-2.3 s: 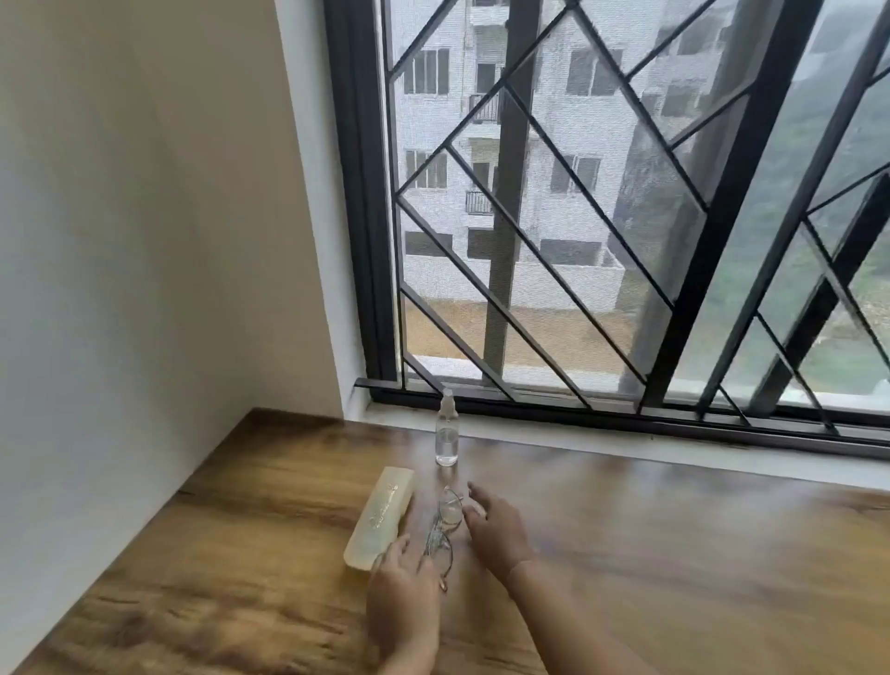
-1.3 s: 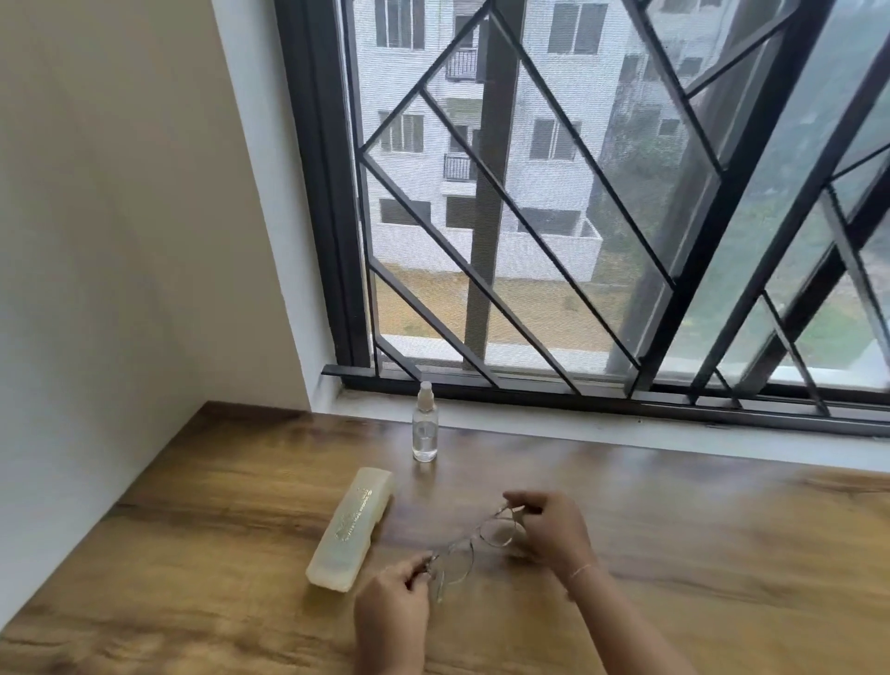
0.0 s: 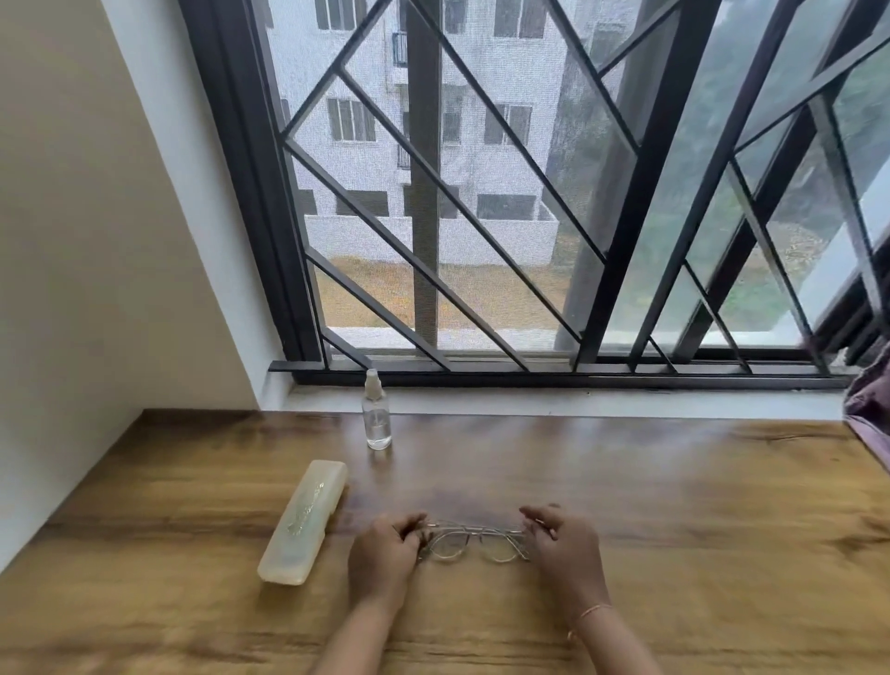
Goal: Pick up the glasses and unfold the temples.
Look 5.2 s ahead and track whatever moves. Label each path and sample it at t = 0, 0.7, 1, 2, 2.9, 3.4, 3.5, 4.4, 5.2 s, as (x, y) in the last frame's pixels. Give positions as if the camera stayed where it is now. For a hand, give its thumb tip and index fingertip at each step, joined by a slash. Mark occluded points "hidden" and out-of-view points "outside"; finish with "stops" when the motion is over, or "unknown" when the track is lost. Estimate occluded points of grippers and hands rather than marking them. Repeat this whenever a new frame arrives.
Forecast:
wire-framed glasses: (474, 540) (455, 501) (489, 503) (504, 506) (492, 507) (489, 514) (485, 513) (504, 480) (494, 510)
left hand: (423, 531)/(426, 515) (429, 520)/(433, 504) (468, 512)/(480, 496) (443, 485)/(443, 470) (429, 496)/(433, 480) (430, 500)/(438, 481) (435, 496)/(437, 478) (537, 535)/(530, 508) (469, 517)/(475, 520)
right hand: (526, 526)/(517, 515) (473, 506)/(467, 501) (485, 507)/(477, 501) (497, 507)/(491, 503) (553, 486)/(557, 460) (510, 509)/(504, 504) (514, 492)/(506, 490) (518, 501)/(518, 492) (543, 479)/(535, 475)

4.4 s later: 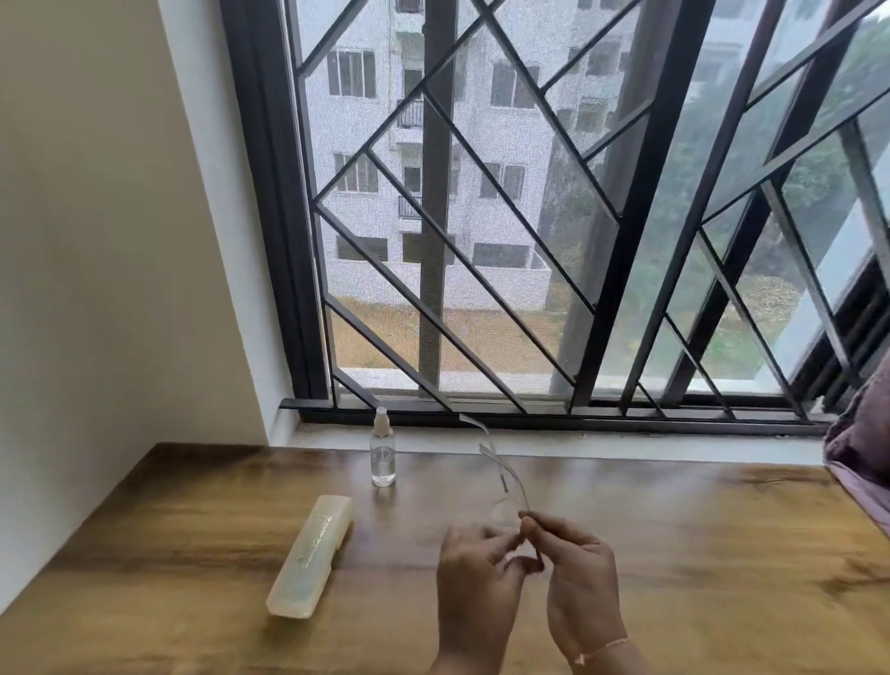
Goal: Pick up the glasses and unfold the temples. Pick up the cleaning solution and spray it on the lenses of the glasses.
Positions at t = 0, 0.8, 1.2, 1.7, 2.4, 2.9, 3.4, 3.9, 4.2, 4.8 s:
wire-framed glasses: (506, 512) (497, 542) (504, 563) (494, 590) (484, 586) stops
clear spray bottle: (382, 452) (382, 452) (382, 452) (382, 452) (382, 447) (381, 438) (509, 452) (633, 573) (631, 579) (639, 562)
left hand: (537, 565)/(531, 539) (473, 549)/(479, 551) (450, 549)/(459, 552) (442, 570)/(445, 584) (399, 482)/(385, 473) (383, 473)/(379, 444) (489, 491)/(494, 449) (605, 602)/(609, 546) (612, 612)/(602, 557) (438, 568)/(467, 543)
right hand: (519, 531)/(519, 522) (541, 515)/(534, 511) (551, 525)/(547, 526) (540, 559)/(536, 567) (445, 469)/(458, 450) (382, 459)/(387, 459) (501, 468)/(506, 471) (619, 588)/(638, 601) (613, 591)/(623, 591) (582, 580)/(560, 575)

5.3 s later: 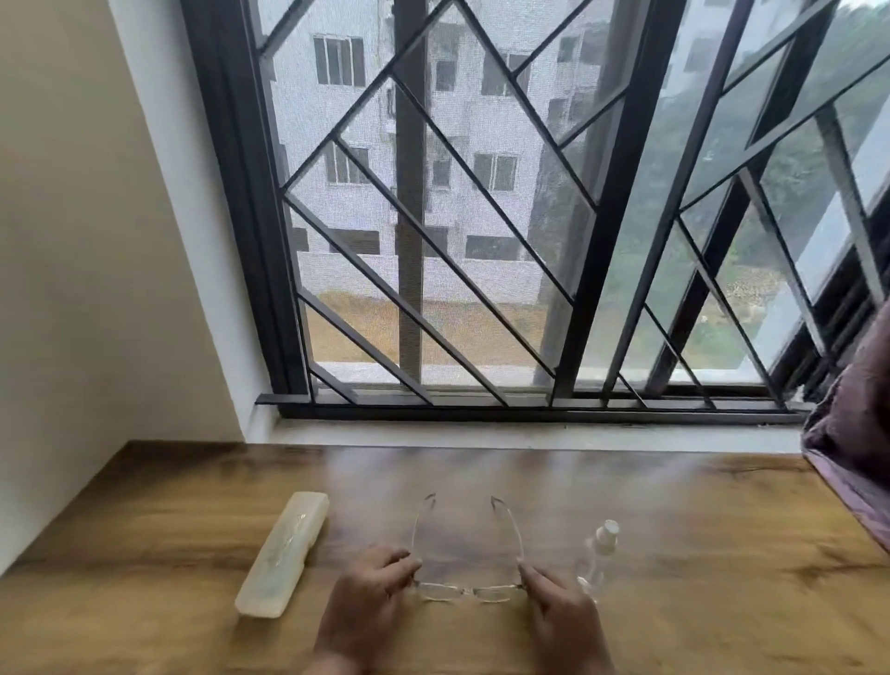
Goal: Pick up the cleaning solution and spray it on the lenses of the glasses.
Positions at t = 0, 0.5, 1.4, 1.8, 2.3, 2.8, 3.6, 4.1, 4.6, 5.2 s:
wire-framed glasses: (469, 583) (467, 508) (478, 453) (478, 444) (480, 443) (482, 437) (483, 437) (483, 446) (482, 458) (480, 463)
clear spray bottle: (597, 561) (597, 561) (597, 571) (597, 573) (625, 588) (550, 564) (641, 551) (653, 565) (624, 570) (621, 587)
left hand: (415, 584)/(421, 574) (403, 508)/(412, 489) (410, 449)/(416, 433) (409, 441)/(414, 423) (412, 441)/(417, 423) (413, 437)/(419, 418) (415, 434)/(420, 415) (413, 440)/(422, 425) (412, 448)/(420, 435) (414, 455)/(418, 439)
right hand: (538, 607)/(522, 577) (535, 516)/(515, 500) (567, 571)/(609, 511) (577, 535)/(590, 471) (579, 543)/(615, 437) (510, 538)/(528, 446) (574, 526)/(639, 455) (606, 546)/(639, 532) (579, 558)/(618, 541) (589, 519)/(650, 498)

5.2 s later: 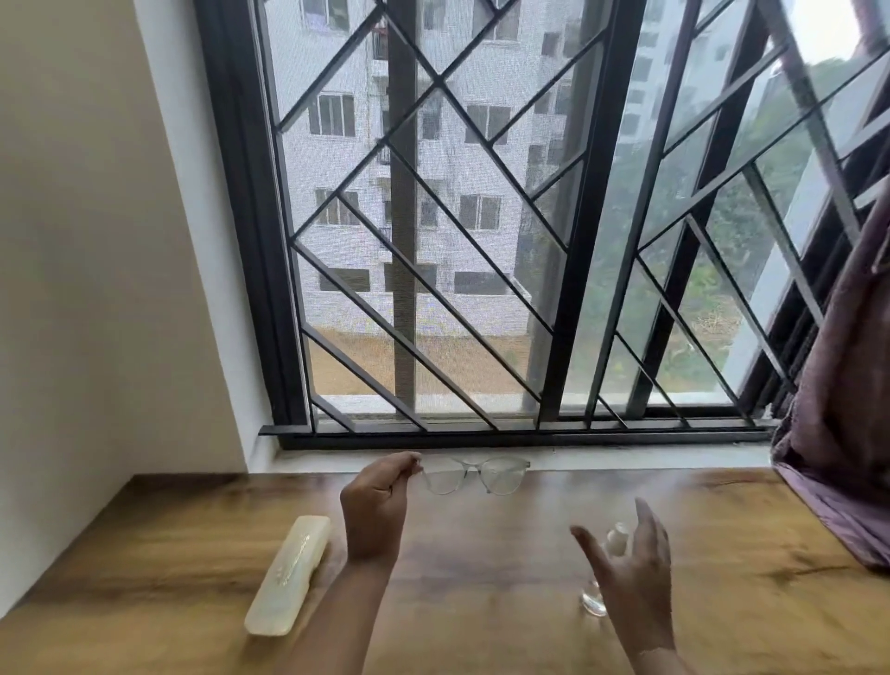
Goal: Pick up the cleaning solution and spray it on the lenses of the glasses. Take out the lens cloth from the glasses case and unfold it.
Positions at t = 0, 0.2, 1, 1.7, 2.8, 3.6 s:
wire-framed glasses: (473, 475) (475, 480) (463, 562) (459, 581) stops
left hand: (413, 471)/(416, 456) (411, 476)/(415, 463) (396, 567)/(410, 543) (399, 586)/(411, 563) (329, 559)/(318, 556) (325, 613)/(235, 580)
right hand: (572, 523)/(627, 505) (572, 470)/(560, 477) (509, 551)/(508, 541) (504, 578)/(503, 562) (479, 531)/(490, 512) (319, 559)/(300, 536)

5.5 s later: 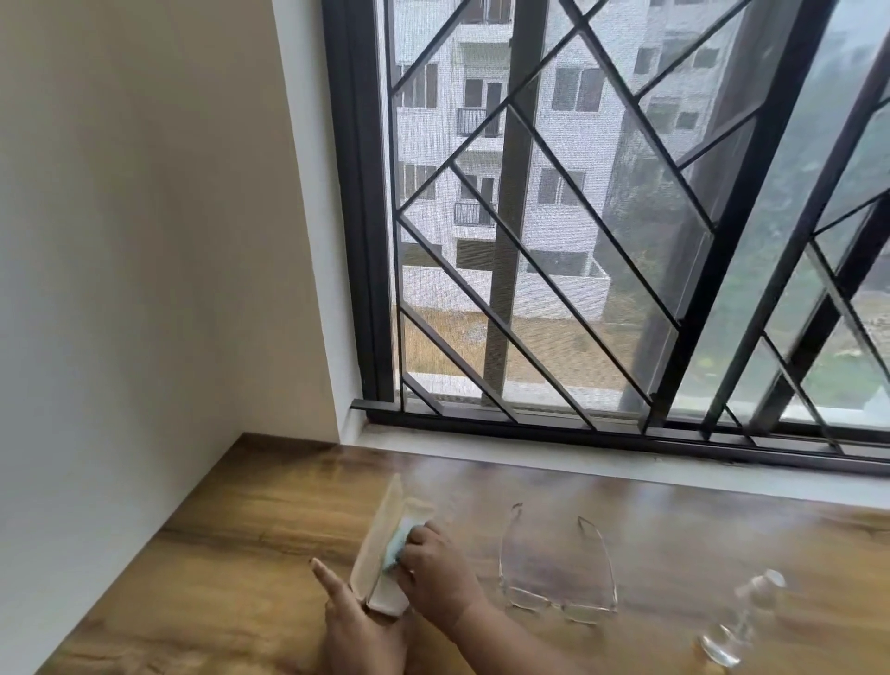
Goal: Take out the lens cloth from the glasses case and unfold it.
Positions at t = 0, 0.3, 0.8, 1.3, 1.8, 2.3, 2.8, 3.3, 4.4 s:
light green lens cloth: (398, 543) (423, 528) (437, 563) (400, 556) (440, 586) (444, 578) (504, 566) (556, 592) (571, 635)
left hand: (415, 607)/(313, 562) (426, 606)/(309, 561) (445, 626)/(355, 555) (431, 632)/(357, 554) (436, 618)/(358, 559) (439, 593)/(380, 571) (487, 552)/(481, 558) (537, 565)/(544, 577) (568, 556)/(553, 590)
right hand: (395, 583)/(403, 586) (437, 524)/(436, 525) (429, 526)/(437, 540) (373, 530)/(391, 532) (414, 572)/(407, 550) (425, 548)/(434, 560) (512, 560)/(497, 551) (584, 586)/(569, 572) (595, 596)/(612, 612)

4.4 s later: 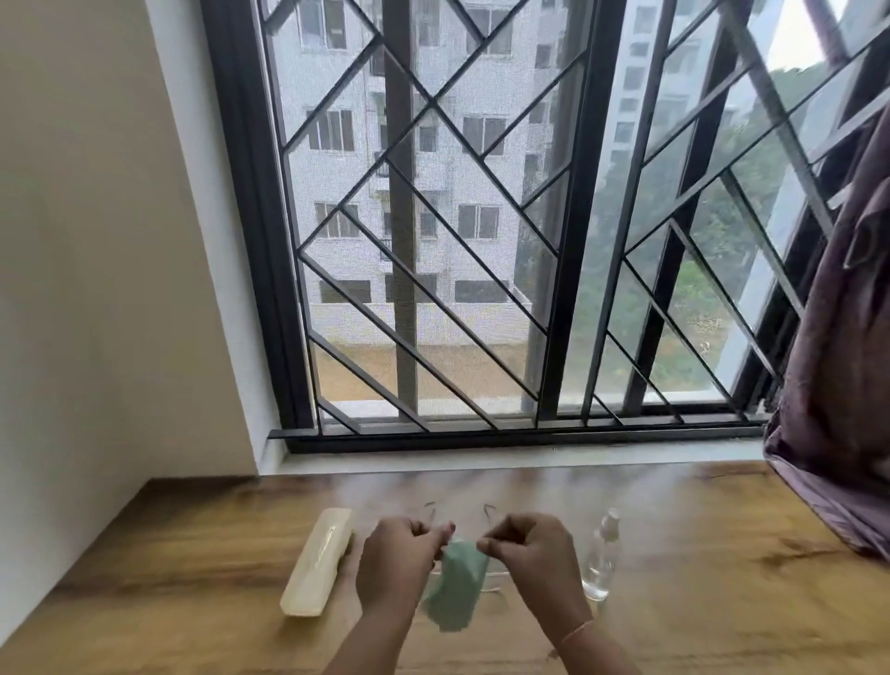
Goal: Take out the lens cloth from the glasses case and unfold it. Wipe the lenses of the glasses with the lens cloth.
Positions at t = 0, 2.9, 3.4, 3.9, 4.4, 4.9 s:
wire-framed glasses: (466, 564) hidden hidden (521, 494) (509, 493) (506, 487)
light green lens cloth: (456, 585) hidden hidden (490, 514) (483, 511) (476, 498)

